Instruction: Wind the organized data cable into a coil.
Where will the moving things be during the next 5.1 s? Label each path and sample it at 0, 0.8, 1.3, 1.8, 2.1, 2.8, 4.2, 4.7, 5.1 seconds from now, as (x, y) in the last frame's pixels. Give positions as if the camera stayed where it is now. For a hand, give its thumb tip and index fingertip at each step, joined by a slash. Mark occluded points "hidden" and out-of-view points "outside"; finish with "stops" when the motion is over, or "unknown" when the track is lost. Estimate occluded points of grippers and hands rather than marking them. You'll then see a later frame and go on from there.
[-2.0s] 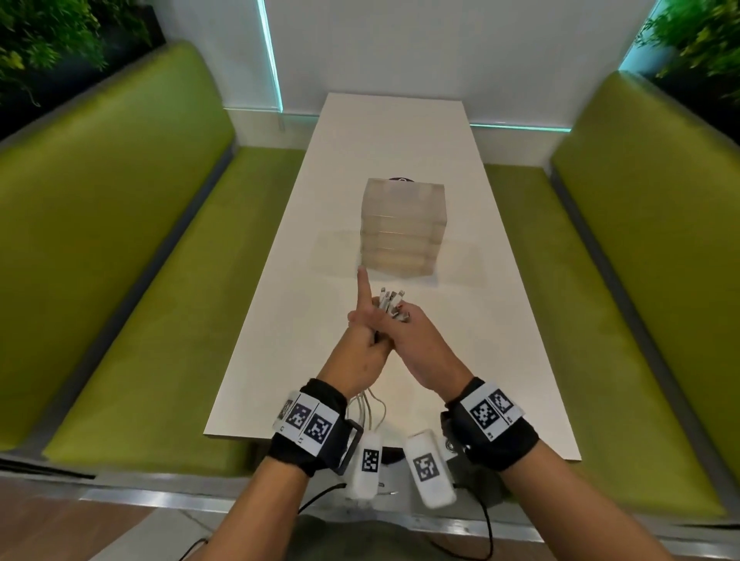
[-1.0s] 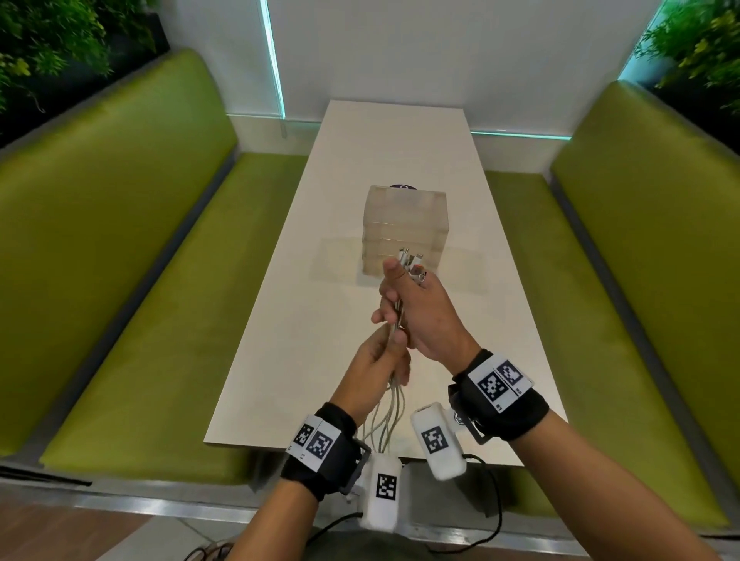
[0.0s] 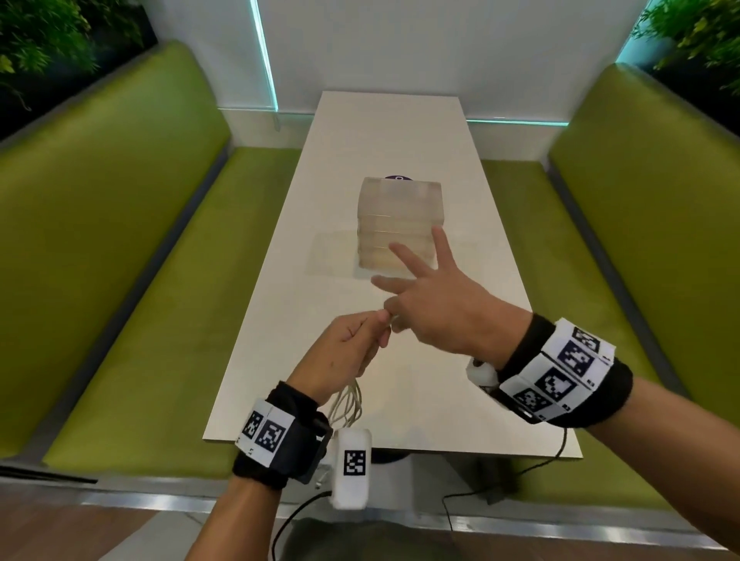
bundle of white data cables: (353, 393) (380, 231) (400, 208) (408, 141) (409, 155) (400, 163) (391, 232) (450, 173) (442, 177)
left hand: (384, 310)/(380, 348) (383, 233)/(391, 244) (402, 212)/(411, 224) (396, 141)/(408, 165) (403, 153)/(416, 168) (375, 158)/(399, 185) (385, 131)/(403, 183) (429, 242)/(425, 252) (413, 275)/(403, 303)
right hand: (400, 314)/(389, 316) (397, 227)/(402, 241) (419, 204)/(421, 216) (425, 143)/(427, 170) (433, 157)/(435, 182) (415, 179)/(419, 205) (371, 232)/(371, 260) (436, 176)/(422, 193) (435, 183)/(418, 204)

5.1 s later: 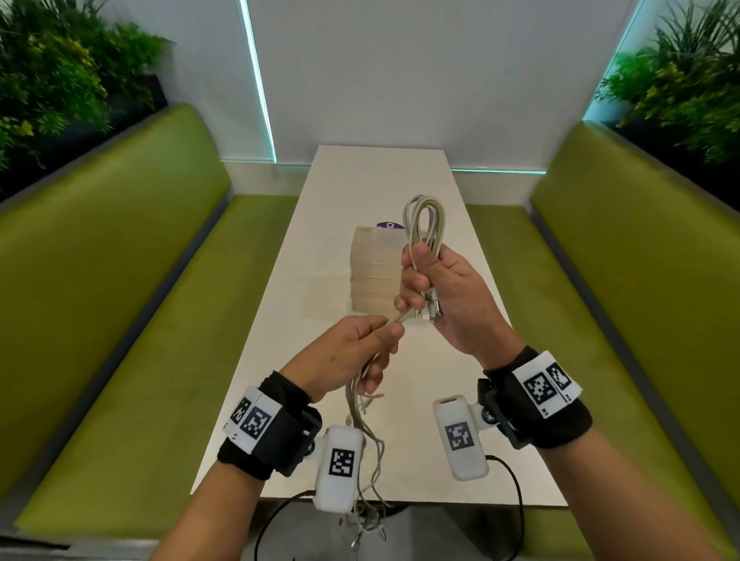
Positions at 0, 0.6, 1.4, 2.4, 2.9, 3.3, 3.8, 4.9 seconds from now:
bundle of white data cables: (423, 237) (397, 294) (391, 343) (393, 275) (373, 265) (371, 288) (374, 310) (393, 282)
left hand: (400, 325)/(391, 352) (366, 289)/(389, 361) (397, 347)/(381, 373) (395, 317)/(391, 327) (346, 255)/(371, 253) (347, 241)/(380, 254) (385, 253)/(381, 268) (396, 236)/(394, 235)
right hand: (417, 243)/(403, 261) (407, 293)/(412, 309) (386, 373)/(381, 325) (401, 289)/(431, 293) (369, 283)/(378, 290) (356, 300)/(377, 332) (360, 338)/(346, 322) (365, 303)/(366, 314)

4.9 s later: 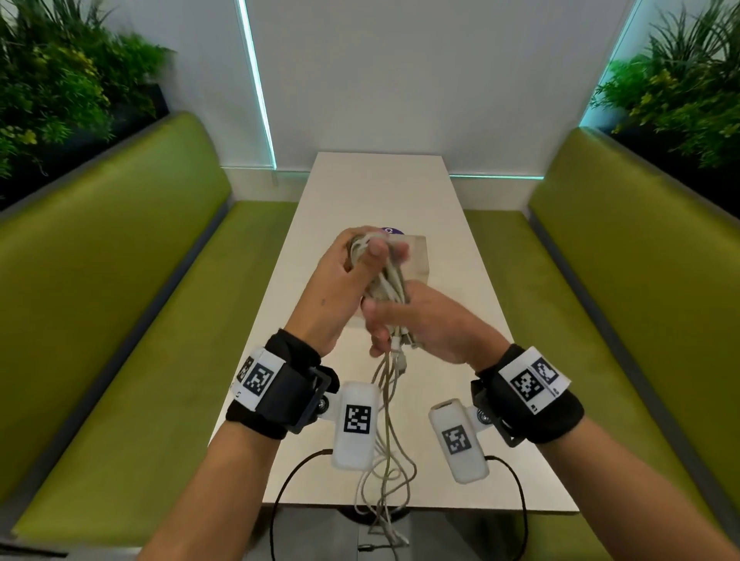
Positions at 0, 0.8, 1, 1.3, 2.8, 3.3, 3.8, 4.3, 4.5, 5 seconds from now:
bundle of white data cables: (387, 287) (446, 175) (406, 238) (394, 302) (396, 279) (394, 264) (408, 243) (396, 233) (389, 248) (368, 300)
left hand: (389, 242)/(389, 241) (395, 285)/(398, 316) (382, 284)/(386, 316) (371, 303)/(405, 317) (352, 298)/(380, 333) (380, 298)/(399, 305) (349, 277)/(390, 292) (364, 281)/(393, 288) (354, 274)/(377, 272) (342, 261)/(358, 253)
right hand: (360, 307)/(361, 318) (412, 193)/(410, 215) (400, 268)/(400, 272) (411, 312)/(415, 315) (404, 297)/(411, 295) (399, 285)/(408, 282) (404, 267)/(416, 273) (390, 257)/(404, 259) (380, 271)/(394, 279) (346, 331)/(358, 329)

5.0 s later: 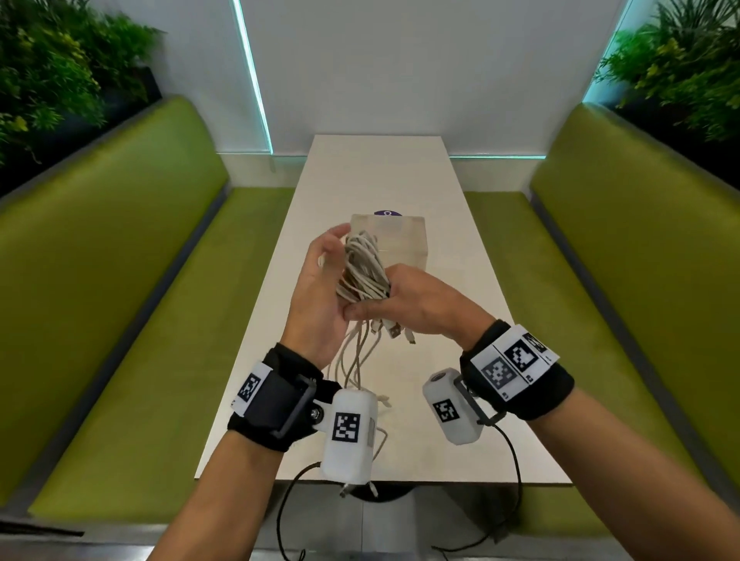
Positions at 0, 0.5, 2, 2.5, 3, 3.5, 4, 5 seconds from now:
bundle of white data cables: (364, 278) (358, 290) (419, 207) (421, 193) (389, 278) (383, 357) (381, 343) (368, 272)
left hand: (337, 238)/(353, 231) (360, 244)/(347, 242) (371, 304)/(372, 342) (389, 296)/(393, 324) (378, 304)/(396, 325) (415, 331)/(413, 364) (397, 361)/(393, 368) (331, 261)/(356, 255)
right hand: (343, 310)/(355, 308) (341, 317)/(342, 322) (389, 234)/(400, 251) (389, 218)/(399, 238) (402, 317)/(407, 306) (407, 354)/(406, 346) (385, 370)/(401, 363) (354, 294)/(357, 292)

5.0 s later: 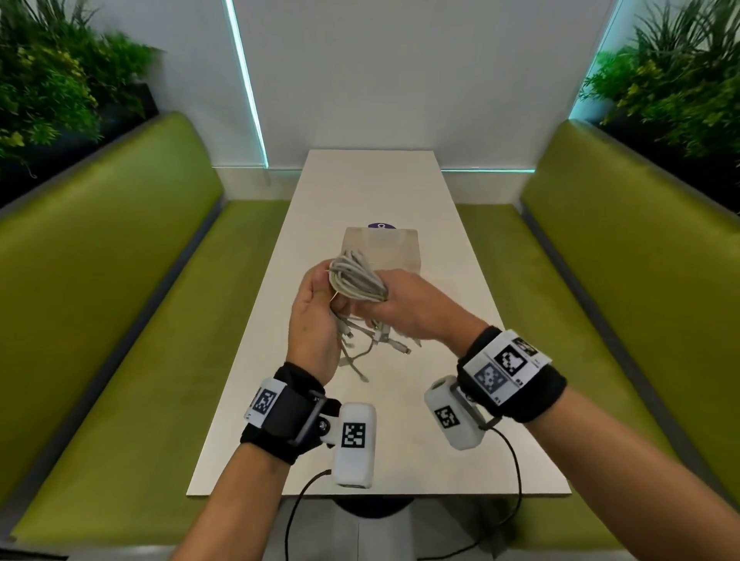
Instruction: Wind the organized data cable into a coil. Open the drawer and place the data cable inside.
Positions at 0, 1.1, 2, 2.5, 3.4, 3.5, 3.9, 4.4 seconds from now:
bundle of white data cables: (361, 285) (358, 304) (388, 284) (394, 293) (354, 311) (344, 307) (306, 308) (317, 330)
translucent plastic drawer unit: (385, 254) (385, 254) (385, 254) (385, 254) (385, 254) (385, 254) (374, 258) (377, 296)
left hand: (324, 274)/(349, 268) (367, 277)/(351, 259) (359, 315)/(359, 321) (369, 291)/(325, 272) (372, 289)/(357, 276) (366, 286)/(347, 274) (319, 290)/(305, 277) (341, 324)/(342, 300)
right hand: (347, 306)/(351, 304) (348, 344)/(346, 332) (379, 315)/(378, 305) (370, 325)/(365, 302) (338, 337)/(335, 335) (332, 328)/(329, 335) (353, 272)/(359, 251) (377, 325)/(386, 307)

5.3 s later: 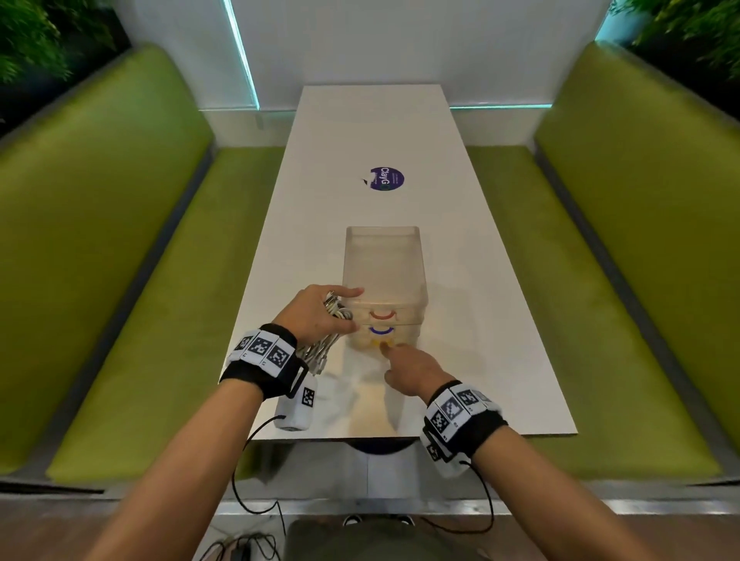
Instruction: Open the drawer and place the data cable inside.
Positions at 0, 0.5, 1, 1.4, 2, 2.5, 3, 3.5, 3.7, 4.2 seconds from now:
bundle of white data cables: (327, 330) (333, 332) (336, 333) (361, 311) (384, 358) (378, 346) (364, 348) (373, 361) (370, 359) (376, 360)
translucent plastic drawer unit: (385, 286) (388, 287) (388, 287) (388, 287) (388, 287) (384, 278) stops
clear drawer with yellow handle: (382, 342) (382, 363) (381, 389) (374, 371) stops
left hand: (357, 329)/(363, 292) (359, 325)/(364, 292) (365, 322)/(365, 289) (370, 272)/(366, 275) (372, 305)/(378, 276) (351, 304)/(375, 285) (345, 298)/(370, 280) stops
right hand: (392, 371)/(384, 351) (387, 389)/(377, 375) (383, 413)/(380, 397) (341, 347)/(340, 325) (408, 368)/(407, 362) (399, 367)/(410, 336) (348, 377)/(379, 326) (394, 369)/(388, 364) (392, 376)/(387, 372) (434, 347)/(415, 347)

